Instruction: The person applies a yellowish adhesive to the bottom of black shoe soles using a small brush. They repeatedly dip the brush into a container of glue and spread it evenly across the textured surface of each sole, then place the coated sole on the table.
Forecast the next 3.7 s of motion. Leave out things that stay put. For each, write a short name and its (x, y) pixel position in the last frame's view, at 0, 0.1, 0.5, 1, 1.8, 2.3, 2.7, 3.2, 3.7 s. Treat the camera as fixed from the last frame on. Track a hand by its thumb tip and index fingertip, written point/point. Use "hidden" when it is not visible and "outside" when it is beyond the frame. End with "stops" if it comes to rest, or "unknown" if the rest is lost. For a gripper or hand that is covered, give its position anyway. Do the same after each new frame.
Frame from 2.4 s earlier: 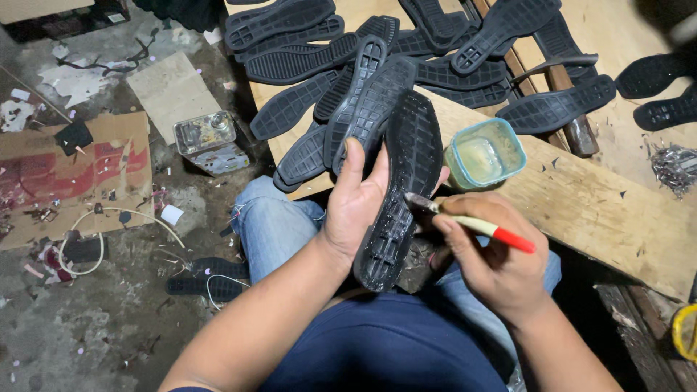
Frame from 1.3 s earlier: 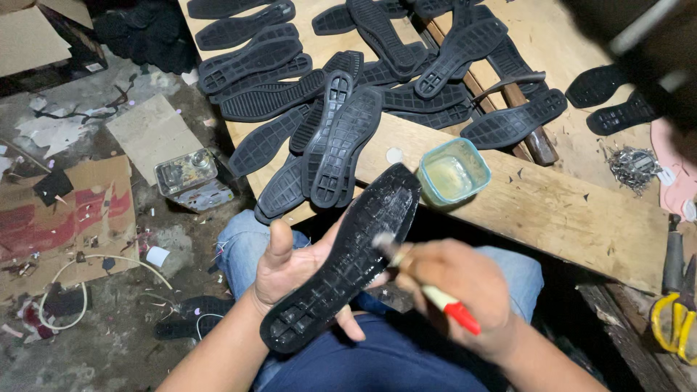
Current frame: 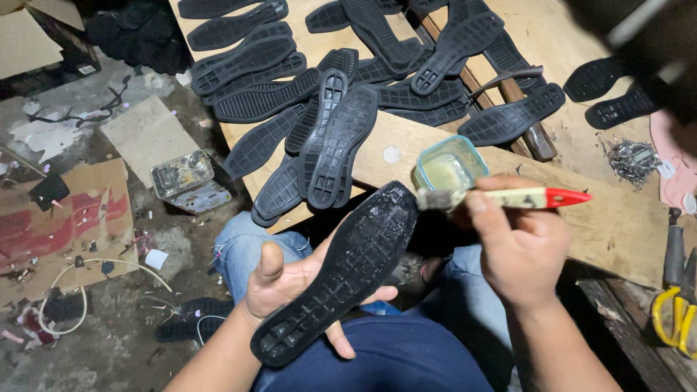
small brush with red-tipped cream handle: (501, 198) (483, 204) (453, 241) (435, 310) (411, 317) (465, 292) (415, 250) (455, 222) (508, 240)
black rubber shoe sole: (341, 272) (338, 273) (348, 248) (351, 223) (347, 175) (337, 191) (348, 197) (405, 249) (470, 215)
left hand: (261, 243)/(365, 218) (261, 240)/(364, 217) (268, 215)/(364, 196) (278, 180)/(360, 162) (279, 138)/(341, 108) (288, 142)/(340, 125) (312, 146)/(350, 143) (390, 174)/(443, 208) (379, 256)/(398, 233)
right hand: (476, 200)/(478, 185) (461, 210)/(463, 192) (438, 249)/(439, 231) (408, 310)/(405, 296) (391, 317)/(391, 298) (433, 283)/(422, 269) (408, 261)/(395, 250) (427, 248)/(416, 219) (469, 251)/(464, 223)

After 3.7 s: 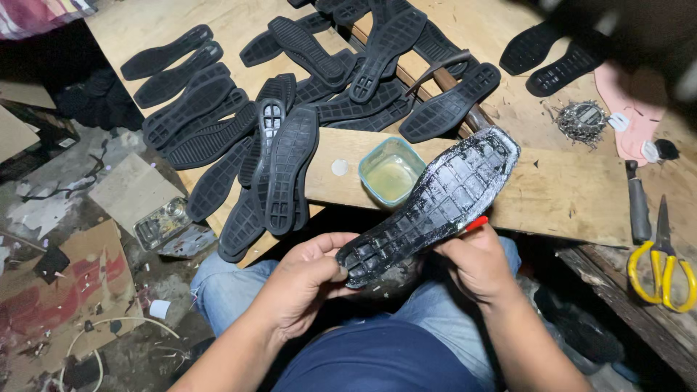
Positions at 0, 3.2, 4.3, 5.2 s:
small brush with red-tipped cream handle: (470, 226) hidden (437, 263) (414, 157)
black rubber shoe sole: (430, 209) (499, 26) stops
black rubber shoe sole: (291, 169) hidden (297, 168) (259, 303)
left hand: (343, 270)/(360, 243) (385, 74)/(382, 61) (300, 216)/(277, 208) (197, 269)/(205, 257)

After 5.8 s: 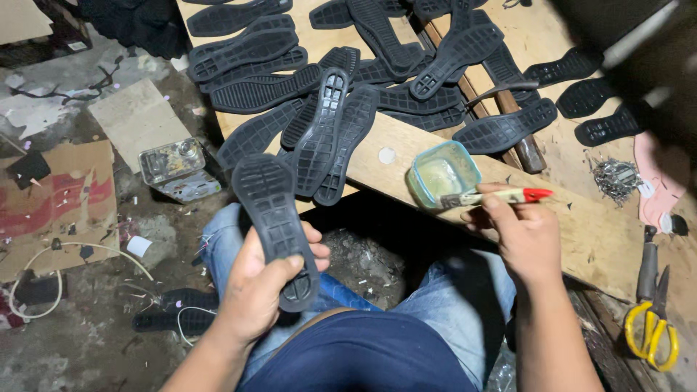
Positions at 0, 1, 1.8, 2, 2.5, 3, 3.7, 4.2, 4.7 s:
small brush with red-tipped cream handle: (493, 197) (477, 293) (458, 329) (447, 310) (450, 313) (422, 315) (433, 332) (446, 325) (506, 195)
black rubber shoe sole: (277, 231) (361, 233) (360, 199) (365, 203) (375, 217) (388, 218) (380, 209) (381, 220) (362, 248)
left hand: (293, 259)/(299, 218) (335, 230)/(380, 221) (333, 212)/(374, 205) (334, 208)/(373, 198) (340, 200)/(387, 222) (356, 202)/(400, 219) (350, 192)/(395, 213) (356, 201)/(403, 195) (334, 203)/(390, 231)
right hand: (494, 196)/(487, 187) (443, 294)/(439, 279) (421, 322)/(425, 302) (414, 311)/(420, 292) (419, 317)/(422, 296) (401, 317)/(398, 296) (414, 335)/(412, 316) (400, 331)/(410, 310) (470, 199)/(477, 170)

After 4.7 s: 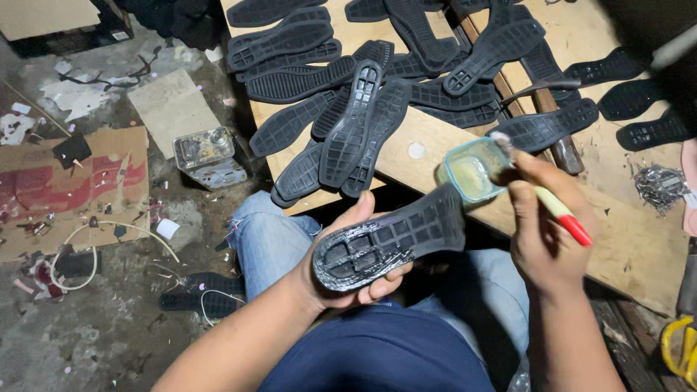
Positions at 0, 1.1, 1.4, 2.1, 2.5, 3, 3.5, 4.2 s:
small brush with red-tipped cream handle: (542, 194) (479, 171) (508, 181) (534, 253) (494, 233) (505, 247) (476, 277) (488, 169)
black rubber shoe sole: (390, 240) (337, 264) (338, 258) (353, 273) (346, 273) (346, 260) (354, 265) (330, 250)
left hand: (363, 193)/(419, 224) (322, 238)/(369, 208) (295, 256)/(374, 216) (305, 286)/(394, 236) (305, 285)/(383, 227) (308, 260)/(382, 210) (314, 274)/(385, 211) (299, 243)/(349, 194)
right hand: (503, 196)/(512, 167) (466, 181)/(473, 171) (500, 187)/(504, 175) (501, 252)/(507, 233) (479, 235)/(482, 220) (487, 250)/(485, 235) (457, 272)/(459, 256) (471, 179)/(477, 167)

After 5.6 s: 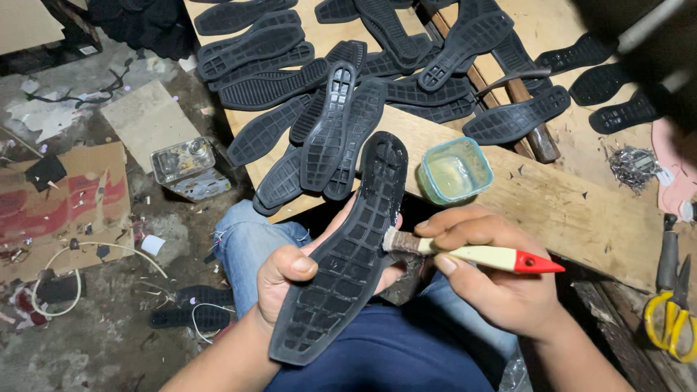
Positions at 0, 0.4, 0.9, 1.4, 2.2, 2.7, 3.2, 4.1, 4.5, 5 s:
small brush with red-tipped cream handle: (474, 254) (455, 258) (457, 299) (475, 315) (451, 336) (427, 310) (427, 322) (462, 265) (573, 234) (471, 165)
black rubber shoe sole: (346, 248) (351, 240) (354, 213) (361, 189) (366, 183) (392, 199) (376, 188) (380, 195) (360, 182) (319, 219)
left hand: (302, 265)/(378, 191) (309, 261)/(374, 179) (319, 221)/(366, 147) (328, 199)/(357, 124) (339, 183)/(358, 119) (364, 185)/(392, 141) (347, 181)/(374, 126) (352, 159)/(380, 161) (314, 179)/(354, 122) (249, 184)/(335, 153)
right hand: (444, 266)/(440, 247) (430, 272)/(427, 254) (422, 297)/(421, 280) (430, 311)/(435, 290) (414, 329)/(417, 306) (406, 310)/(404, 293) (418, 333)/(412, 317) (446, 275)/(445, 252) (539, 237)/(544, 217) (459, 171)/(467, 161)

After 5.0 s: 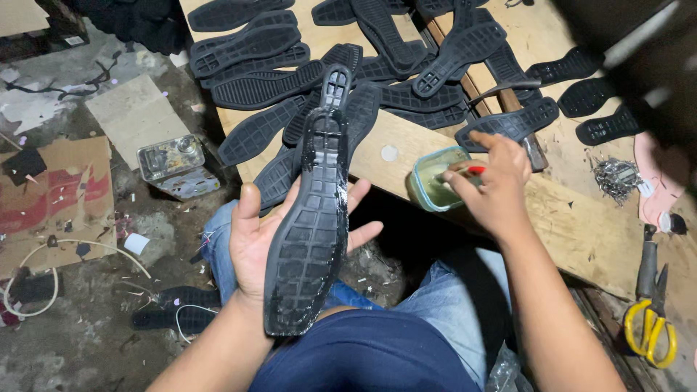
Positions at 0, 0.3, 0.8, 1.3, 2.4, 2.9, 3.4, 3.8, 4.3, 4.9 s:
small brush with red-tipped cream handle: (463, 172) (510, 200) (452, 230) (436, 306) (423, 311) (461, 258) (427, 292) (403, 287) (386, 345) (438, 233)
black rubber shoe sole: (311, 222) (331, 219) (374, 206) (364, 203) (372, 237) (369, 252) (369, 241) (379, 208) (361, 187) (363, 219)
left hand: (241, 185)/(329, 156) (260, 184)/(345, 159) (324, 217)/(365, 150) (304, 190)/(352, 141) (286, 199)/(398, 186) (285, 207)/(403, 204) (302, 202)/(395, 192) (306, 170)/(388, 151) (287, 151)/(366, 124) (297, 177)/(377, 154)
right hand: (451, 177)/(459, 168) (497, 193)/(494, 195) (435, 236)/(435, 221) (405, 302)/(407, 287) (402, 287)/(408, 270) (429, 264)/(434, 246) (404, 280)/(408, 262) (382, 288)/(387, 273) (371, 335)/(371, 317) (391, 247)/(399, 239)

